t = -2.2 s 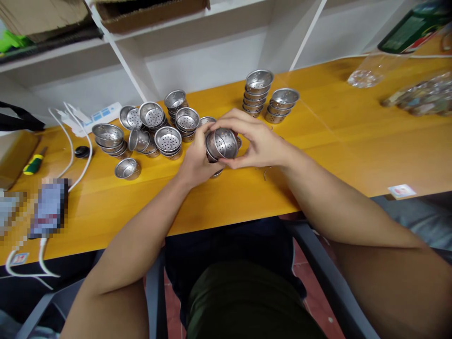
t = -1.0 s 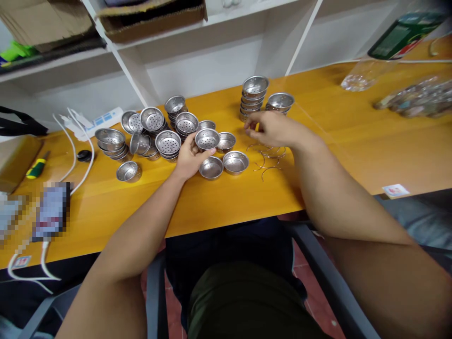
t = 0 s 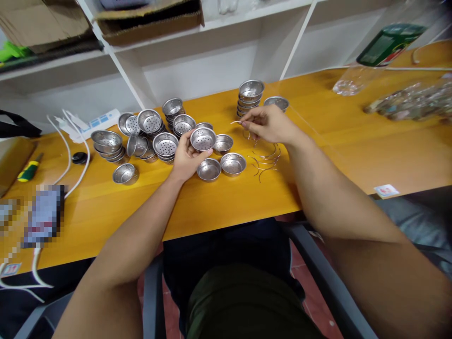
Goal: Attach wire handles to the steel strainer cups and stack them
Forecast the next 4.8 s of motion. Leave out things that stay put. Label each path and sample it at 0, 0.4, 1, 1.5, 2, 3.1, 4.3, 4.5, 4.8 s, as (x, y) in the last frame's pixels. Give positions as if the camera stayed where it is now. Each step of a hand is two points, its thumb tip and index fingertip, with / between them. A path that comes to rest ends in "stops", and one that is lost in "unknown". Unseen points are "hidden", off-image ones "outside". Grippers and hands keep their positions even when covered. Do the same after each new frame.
steel strainer cup: (203, 140) (197, 144) (197, 142) (199, 141) (206, 145) (208, 149) (204, 148) stops
curved wire handle: (237, 122) (228, 123) (219, 125) (216, 130) (217, 137) (215, 140) (209, 151) stops
left hand: (212, 153)/(196, 132) (214, 152)/(194, 134) (209, 153)/(193, 132) (208, 154)/(194, 129) (217, 161)/(203, 136) (225, 166)/(207, 135) (219, 163)/(204, 135) stops
right hand: (235, 128)/(240, 128) (223, 125)/(225, 125) (216, 128)/(223, 129) (213, 136)/(218, 133) (209, 142)/(213, 139) (210, 143)/(210, 139) (209, 162)/(214, 152) (210, 162)/(215, 153) (211, 164)/(216, 155)

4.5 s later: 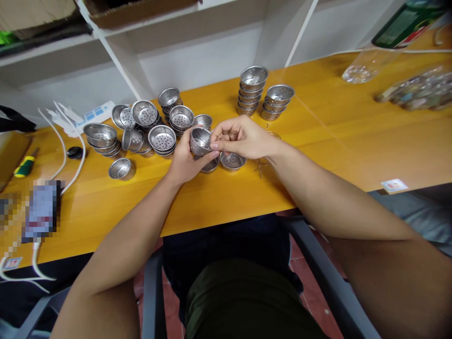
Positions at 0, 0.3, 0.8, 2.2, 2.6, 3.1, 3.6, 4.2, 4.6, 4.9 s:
steel strainer cup: (201, 142) (201, 142) (200, 141) (210, 98) (199, 107) stops
steel strainer cup: (210, 166) (210, 166) (210, 166) (210, 166) (206, 161) (206, 155) (206, 146) (203, 143) (196, 140) (196, 140)
curved wire handle: hidden hidden hidden hidden hidden hidden (256, 149) (264, 105) (225, 122) (222, 116)
left hand: (217, 157)/(202, 129) (218, 158)/(203, 130) (216, 156)/(202, 127) (221, 158)/(215, 137) (219, 175)/(214, 145) (215, 169)/(206, 139) (210, 158)/(209, 132) (217, 155)/(200, 128) (215, 150)/(192, 125) (213, 150)/(190, 123)
right hand: (207, 156)/(213, 147) (208, 158)/(214, 148) (206, 157)/(212, 148) (204, 109)/(205, 85) (196, 116)/(202, 109) (220, 122)/(211, 121) (261, 153)/(272, 154) (268, 113)/(266, 120) (219, 120)/(222, 121) (217, 116)/(226, 117)

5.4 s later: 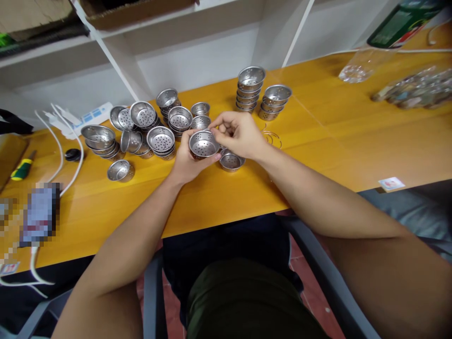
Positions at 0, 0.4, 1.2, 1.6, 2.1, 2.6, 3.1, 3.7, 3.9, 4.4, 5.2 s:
steel strainer cup: (203, 145) (205, 145) (205, 147) (200, 145) (198, 144) (198, 142) (196, 140) (223, 114) (218, 116) stops
steel strainer cup: (219, 139) (219, 139) (219, 139) (219, 139) (219, 139) (219, 139) (219, 139) (219, 139) (219, 139) (213, 146) (204, 142)
curved wire handle: (209, 133) (209, 137) (209, 140) (206, 146) (204, 148) (203, 145) hidden hidden hidden hidden hidden
left hand: (218, 159)/(201, 132) (219, 159)/(205, 133) (223, 158)/(204, 137) (219, 160)/(203, 135) (218, 158)/(201, 132) (215, 155)/(196, 129) (214, 156)/(193, 128) (213, 159)/(219, 144) (207, 159)/(220, 147) (205, 156)/(210, 148) (219, 159)/(204, 126)
right hand: (204, 132)/(208, 132) (209, 137)/(209, 138) (204, 139)/(207, 138) (207, 157)/(212, 144) (205, 160)/(211, 146) (205, 152)/(204, 133) (201, 162)/(195, 149) (219, 128)/(226, 109) (213, 128)/(219, 115) (209, 130)/(207, 129) (219, 156)/(215, 151)

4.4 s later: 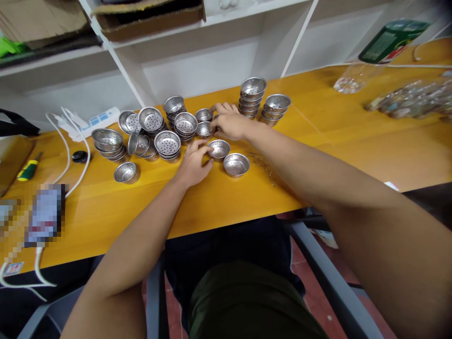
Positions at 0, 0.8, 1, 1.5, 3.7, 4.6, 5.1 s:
steel strainer cup: (218, 150) (214, 145) (212, 144) (206, 142) (212, 148) (211, 142) (203, 148)
curved wire handle: hidden hidden hidden hidden hidden (229, 118) (209, 135)
left hand: (208, 160)/(213, 152) (223, 162)/(209, 130) (222, 160)/(208, 131) (220, 154)/(204, 132) (216, 158)/(205, 136) (218, 158)/(204, 132) (221, 157)/(200, 136)
right hand: (213, 134)/(210, 133) (223, 159)/(220, 154) (218, 156)/(220, 154) (215, 159)/(209, 161) unknown

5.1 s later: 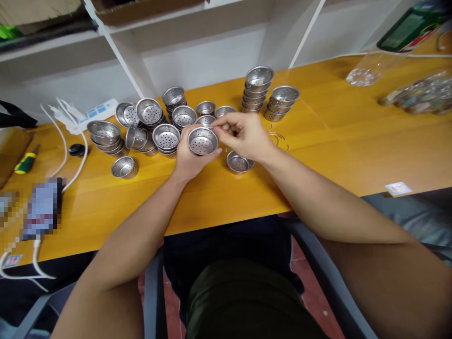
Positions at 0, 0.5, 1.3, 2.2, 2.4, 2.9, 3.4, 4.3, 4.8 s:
steel strainer cup: (239, 162) (239, 162) (239, 162) (239, 162) (239, 162) (239, 162) (239, 161) (212, 141) (212, 142)
steel strainer cup: (203, 142) (209, 143) (209, 145) (206, 141) (202, 140) (218, 127) (229, 131) (222, 126) (222, 126)
curved wire handle: (210, 129) (211, 132) (212, 143) (208, 144) hidden hidden hidden hidden hidden
left hand: (223, 152)/(201, 130) (225, 162)/(205, 131) (220, 155)/(207, 136) (221, 155)/(203, 130) (219, 151)/(199, 128) (227, 160)/(208, 134) (237, 178)/(232, 146) (225, 155)/(208, 129) (224, 156)/(207, 132)
right hand: (208, 132)/(210, 131) (208, 134)/(209, 136) (208, 149)/(212, 142) (208, 149)/(209, 137) (207, 146)/(205, 141) (213, 145)/(210, 113) (224, 143)/(224, 127) (276, 166)/(278, 167) (272, 173)/(276, 176)

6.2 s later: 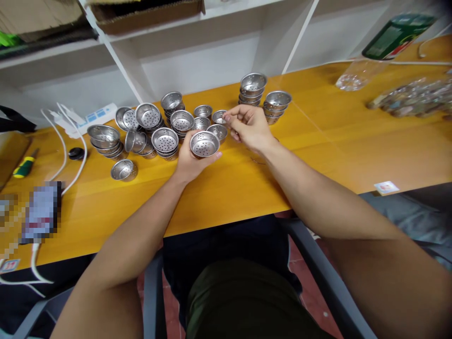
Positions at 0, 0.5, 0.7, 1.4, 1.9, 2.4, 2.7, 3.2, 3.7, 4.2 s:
steel strainer cup: (204, 145) (207, 146) (207, 147) (203, 147) (204, 148) (203, 147) (200, 144) (201, 144) (209, 146) (227, 117)
curved wire handle: (224, 121) (213, 137) (213, 137) (211, 143) (210, 150) (210, 148) hidden hidden hidden hidden
left hand: (221, 156)/(203, 133) (225, 162)/(204, 136) (226, 161)/(204, 136) (219, 156)/(204, 138) (220, 159)/(204, 139) (221, 157)/(204, 138) (217, 152)/(199, 133) (218, 154)/(198, 133) (223, 163)/(204, 136) (219, 162)/(215, 148)
right hand: (215, 114)/(224, 119) (209, 141)/(213, 140) (210, 139)/(212, 138) (209, 145)/(210, 144) (211, 157)/(216, 148) (211, 156)/(212, 144) (210, 153)/(207, 137) (211, 157)/(206, 146) (208, 161)/(201, 143) (218, 130)/(227, 101)

